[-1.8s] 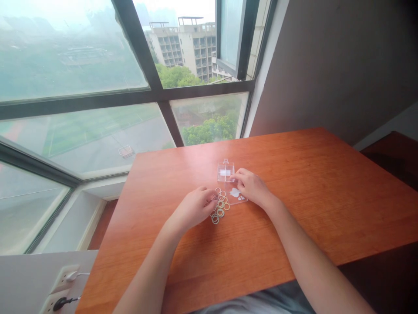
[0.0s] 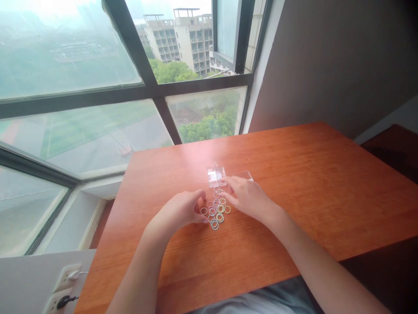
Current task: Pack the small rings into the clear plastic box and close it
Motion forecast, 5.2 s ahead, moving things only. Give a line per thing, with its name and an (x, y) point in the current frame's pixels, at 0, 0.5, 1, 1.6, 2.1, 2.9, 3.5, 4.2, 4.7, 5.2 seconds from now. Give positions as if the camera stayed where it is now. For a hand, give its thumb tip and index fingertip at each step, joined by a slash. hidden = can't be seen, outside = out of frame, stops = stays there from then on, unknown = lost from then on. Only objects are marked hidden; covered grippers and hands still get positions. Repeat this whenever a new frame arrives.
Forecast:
pile of small colored rings: (216, 209) (220, 202) (221, 200) (221, 200) (222, 200) (222, 205) stops
left hand: (204, 221)/(204, 209) (211, 200)/(215, 197) (207, 190)/(211, 181) (207, 189)/(211, 182) (216, 214)/(211, 214) (216, 201)/(217, 203) (206, 200)/(209, 200) (203, 201)/(207, 201) (206, 203)/(209, 206) (211, 193)/(213, 194)
right hand: (223, 195)/(221, 184) (226, 206)/(221, 199) (231, 192)/(226, 189) (239, 189)/(236, 189) (232, 194)/(229, 193) (227, 201)/(226, 202) (236, 201)/(230, 200) (235, 197)/(232, 198) (234, 200)/(234, 202) (232, 203)/(229, 203)

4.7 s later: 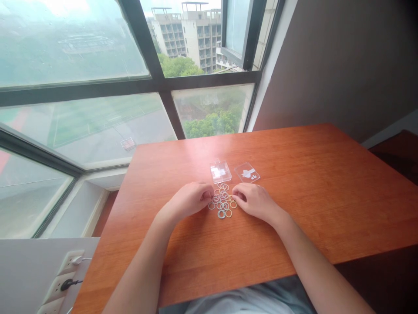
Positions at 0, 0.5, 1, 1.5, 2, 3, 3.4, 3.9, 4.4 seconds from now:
small yellow ring: hidden hidden hidden (222, 192) (219, 184) (213, 166) (213, 167) stops
left hand: (208, 198)/(211, 201) (213, 188)/(215, 190) (221, 192)/(220, 192) (221, 193)/(222, 193) (215, 187)/(218, 190) (210, 165)/(211, 163) (212, 166)/(211, 162) (208, 170)/(209, 165) (203, 179)/(202, 180)

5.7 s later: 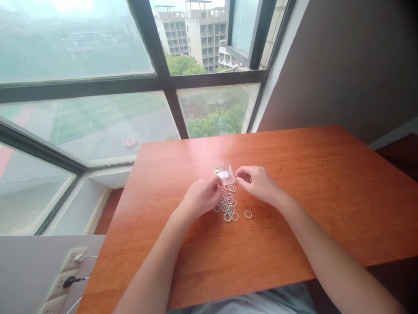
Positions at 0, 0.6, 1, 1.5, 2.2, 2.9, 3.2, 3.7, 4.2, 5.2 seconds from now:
small yellow ring: (248, 215) (248, 215) (250, 211) (230, 186) (217, 167) (217, 170) (217, 170) (217, 170) hidden hidden
small yellow ring: (233, 202) (233, 202) (233, 202) (233, 202) (234, 202) (235, 202) (237, 199) (226, 170) (218, 168) (217, 170)
left hand: (217, 190)/(220, 190) (246, 212)/(244, 213) (245, 212)/(245, 213) (227, 191)/(228, 192) (213, 165)/(213, 168) (214, 178)/(215, 179) (211, 181)/(212, 183) (211, 181)/(213, 184) (210, 181)/(211, 185) (237, 215)/(235, 219)
right hand: (240, 179)/(236, 181) (246, 189)/(245, 194) (246, 188)/(245, 193) (245, 189)/(243, 192) (236, 199)/(235, 201) (239, 199)/(239, 202) (240, 197)/(239, 199) (231, 174)/(230, 175) (223, 165)/(222, 166) (238, 178)/(236, 180)

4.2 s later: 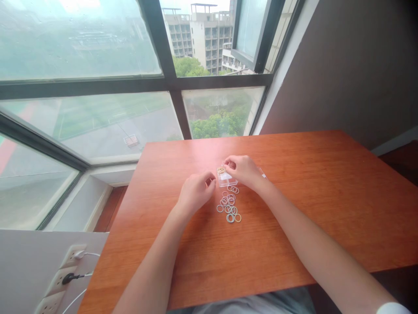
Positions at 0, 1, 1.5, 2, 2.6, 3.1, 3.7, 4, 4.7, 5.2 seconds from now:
small yellow ring: (238, 218) (242, 218) (218, 172) (220, 169) (221, 169) hidden hidden hidden hidden hidden
left hand: (213, 182)/(214, 185) (240, 217)/(237, 220) (214, 172)/(214, 174) (217, 166)/(217, 167) (218, 183)/(218, 184) (222, 196)/(219, 199) (223, 200)/(221, 201) (223, 198)/(223, 201) (219, 196)/(219, 199) (216, 196)/(218, 199)
right hand: (227, 166)/(226, 167) (241, 180)/(239, 181) (238, 189)/(237, 192) (240, 188)/(239, 192) (240, 186)/(238, 189) (234, 187)/(238, 190) (239, 193)/(239, 195) (241, 192)/(241, 194) (242, 191)/(241, 193) (239, 202)/(236, 205)

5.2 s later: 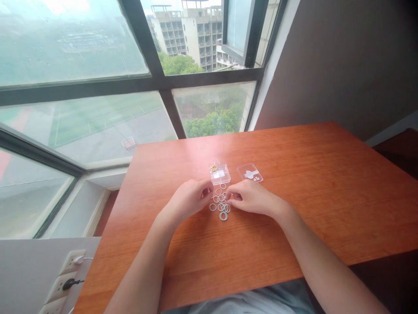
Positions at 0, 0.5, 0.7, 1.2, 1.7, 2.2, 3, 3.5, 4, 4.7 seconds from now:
small pale green ring: (227, 205) (227, 205) (227, 204) (229, 190) (223, 164) (221, 170) hidden hidden hidden hidden
small pale green ring: hidden hidden (217, 206) (216, 202) (212, 190) (211, 180) (221, 164) (223, 168) hidden hidden
left hand: (209, 195)/(210, 198) (205, 204)/(207, 209) (207, 204)/(208, 209) (211, 202)/(210, 208) (208, 191)/(208, 196) (210, 181)/(212, 182) (218, 163)/(220, 163) (206, 181)/(209, 182) (206, 185)/(209, 188) (208, 187)/(211, 190)
right hand: (232, 200)/(229, 203) (231, 202)/(232, 208) (232, 200)/(232, 206) (233, 190)/(232, 191) (227, 164)/(226, 164) (233, 175)/(231, 175) (235, 183)/(232, 185) (231, 205)/(225, 211) (230, 205)/(225, 213) (231, 206)/(233, 212)

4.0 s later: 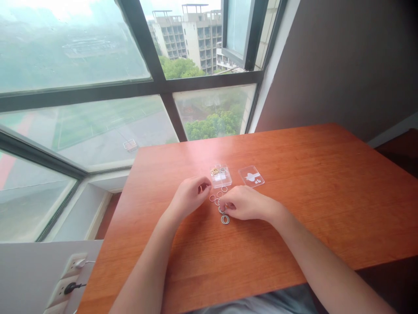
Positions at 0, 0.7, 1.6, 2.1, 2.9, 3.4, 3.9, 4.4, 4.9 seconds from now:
small pale green ring: (222, 209) (224, 208) (223, 169) (223, 170) hidden hidden hidden hidden hidden
small pale green ring: hidden hidden (225, 209) (225, 209) (226, 211) (226, 209) (224, 191) (224, 169) (225, 171)
left hand: (208, 188)/(210, 191) (210, 190)/(212, 193) (210, 191)/(213, 194) (218, 204)/(219, 207) (222, 210)/(223, 212) (221, 209)/(221, 211) (220, 194)/(221, 196) (220, 166)/(219, 167) (215, 167)/(216, 168)
right hand: (232, 208)/(227, 216) (233, 210)/(235, 215) (227, 169)/(226, 169) (234, 170)/(233, 172) stops

